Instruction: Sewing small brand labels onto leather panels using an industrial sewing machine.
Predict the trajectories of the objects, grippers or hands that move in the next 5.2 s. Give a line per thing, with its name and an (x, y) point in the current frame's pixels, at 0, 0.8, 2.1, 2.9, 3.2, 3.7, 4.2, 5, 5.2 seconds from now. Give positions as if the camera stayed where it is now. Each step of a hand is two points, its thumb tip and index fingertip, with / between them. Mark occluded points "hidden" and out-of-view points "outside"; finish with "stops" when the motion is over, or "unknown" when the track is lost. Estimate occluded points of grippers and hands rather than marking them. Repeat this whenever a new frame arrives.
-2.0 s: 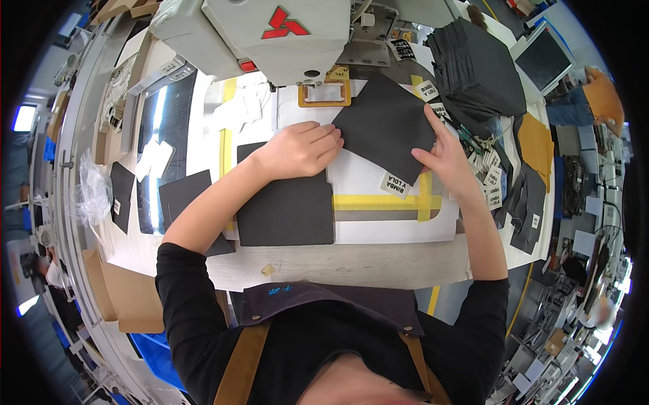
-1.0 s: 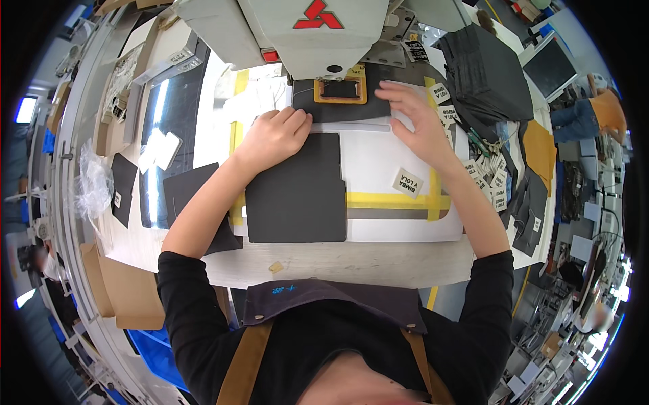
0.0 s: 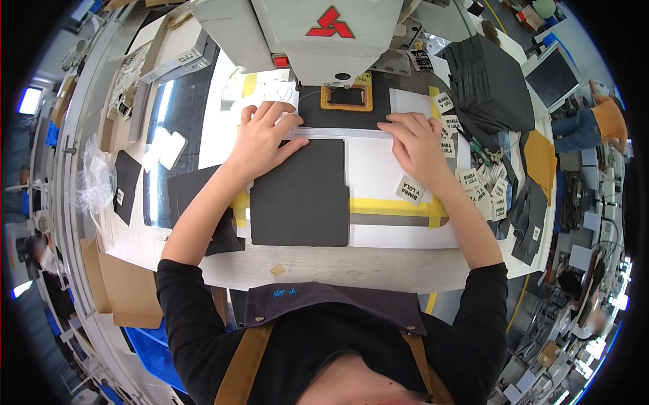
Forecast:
left hand: (303, 140)/(298, 123) (306, 144)/(305, 129) (305, 144)/(302, 129) (303, 147)/(303, 129) (303, 149)/(304, 129) (302, 151)/(304, 128) (305, 154)/(307, 127) (306, 145)/(310, 125) (338, 162)/(347, 148)
right hand: (398, 140)/(385, 128) (400, 144)/(394, 123) (401, 148)/(392, 127) (386, 147)/(384, 125) (380, 133)/(384, 109) (383, 141)/(386, 117) (387, 158)/(384, 132) (411, 199)/(417, 186) (409, 207)/(416, 199)

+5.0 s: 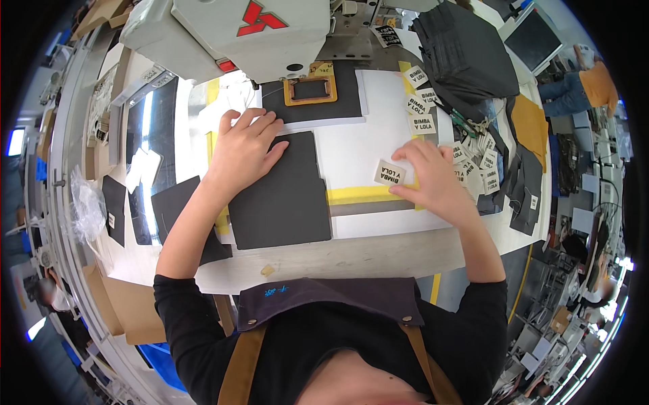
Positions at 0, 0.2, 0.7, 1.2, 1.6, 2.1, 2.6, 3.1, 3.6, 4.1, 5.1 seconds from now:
BIMBA Y LOLA brand label: (390, 174) (393, 183) (327, 147) (312, 122) (308, 94) stops
left hand: (278, 142)/(280, 121) (312, 155)/(318, 139) (327, 131)/(336, 120) (302, 134)/(302, 100) (293, 113)/(304, 104) (302, 119)/(305, 108) (306, 121)/(308, 104) (308, 125)/(309, 98) (297, 130)/(294, 92) (293, 129)/(281, 88) (291, 124)/(279, 93)
right hand: (395, 183)/(400, 168) (394, 191)/(400, 182) (345, 164)/(350, 148) (327, 127)/(324, 121) (323, 104)/(318, 98) (327, 102)/(322, 94) (328, 102)/(322, 93) (331, 117)/(328, 104) (324, 121)/(310, 99) stops

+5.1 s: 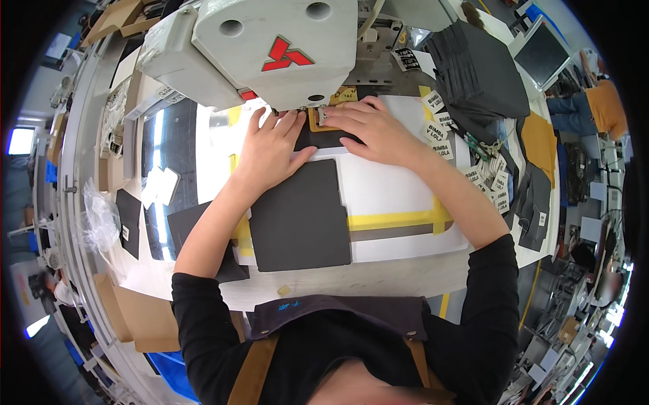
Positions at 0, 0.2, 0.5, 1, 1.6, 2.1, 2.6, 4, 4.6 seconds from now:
BIMBA Y LOLA brand label: (328, 116) (328, 116) (324, 108) (324, 106) (311, 115) stops
left hand: (309, 147)/(298, 115) (297, 138)/(298, 114) (283, 126)/(296, 105) (279, 126)/(296, 102) (272, 134)/(276, 115) (277, 124)/(274, 116) (331, 267)/(329, 262) (293, 196)/(321, 169) (279, 179)/(301, 152)
right hand: (343, 142)/(328, 122) (345, 140)/(329, 121) (344, 127)/(327, 110) (345, 125)/(330, 108) (347, 142)/(335, 131) (341, 146)/(332, 136) (345, 146)/(334, 137) (327, 180)/(317, 154) (375, 261)/(384, 257)

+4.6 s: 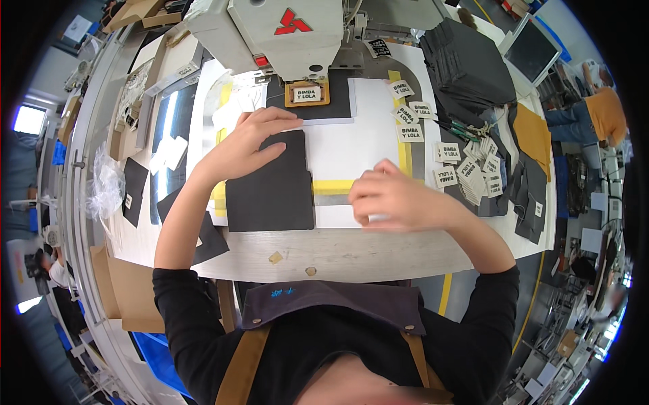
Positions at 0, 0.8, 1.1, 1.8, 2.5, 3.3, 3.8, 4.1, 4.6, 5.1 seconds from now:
black leather panel: (308, 98) (308, 98) (308, 98) (308, 98) (308, 98) (308, 98) (308, 98) (327, 97) (327, 90) (329, 129)
BIMBA Y LOLA brand label: (306, 94) (306, 94) (306, 94) (306, 94) (306, 94) (306, 94) (306, 94) (306, 94) (325, 92) (332, 139)
left hand: (278, 146)/(299, 124) (297, 112)/(317, 100) (294, 114)/(308, 103) (296, 113)/(310, 105) (295, 112)/(310, 104) (284, 108)/(299, 94) (281, 124)/(295, 116) (289, 121)/(300, 114) (298, 114)/(296, 114) (292, 167)/(301, 155)
right hand: (364, 226)/(373, 220) (346, 211)/(339, 203) (352, 219)/(348, 213) (349, 226)/(345, 214) (349, 227)/(346, 215) (351, 230)/(349, 221) (355, 228)/(353, 221) (356, 223)/(354, 216) (367, 120)/(368, 103) (390, 172)/(381, 162)

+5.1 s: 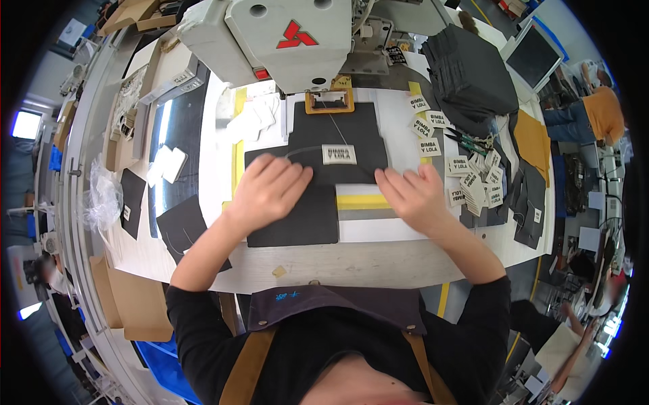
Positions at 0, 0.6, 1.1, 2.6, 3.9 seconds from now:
black leather panel: (336, 145) (326, 177) (321, 179) (300, 205) (211, 246)
BIMBA Y LOLA brand label: (339, 155) (336, 188) (334, 188) hidden (213, 259)
green-handled thread snips: (467, 141) (466, 135) (508, 110) (393, 129) (463, 151)
left hand: (296, 182)/(306, 170) (295, 223)/(305, 212) (296, 217)/(306, 208) (270, 177)/(268, 172) (192, 251)/(166, 245)
right hand: (394, 185)/(386, 176) (467, 138)/(468, 131) (497, 106)/(494, 88) (396, 141)/(387, 122) (463, 153)/(464, 133)

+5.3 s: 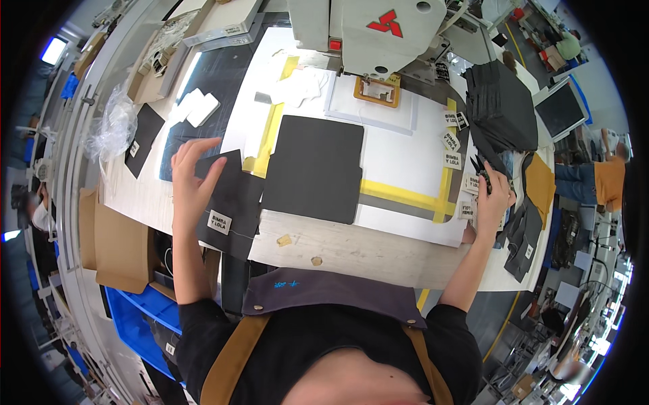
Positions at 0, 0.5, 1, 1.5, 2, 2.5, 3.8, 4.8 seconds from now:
white backing patch: hidden hidden (279, 88) (282, 87) (282, 88) (289, 84) (376, 114) (383, 196)
left hand: (218, 157)/(210, 138) (284, 93)/(282, 78) (288, 97)/(286, 81) (287, 99)/(287, 82) (287, 100)/(287, 83) (289, 97)/(291, 81) (371, 124)/(380, 102) (353, 129)/(362, 125)
right hand: (482, 178)/(486, 164) (494, 178)/(496, 167) (380, 204)/(365, 195) (190, 319)/(188, 296) (212, 350)/(212, 337) (268, 280)/(245, 252) (386, 119)/(387, 123) (406, 134)/(417, 134)

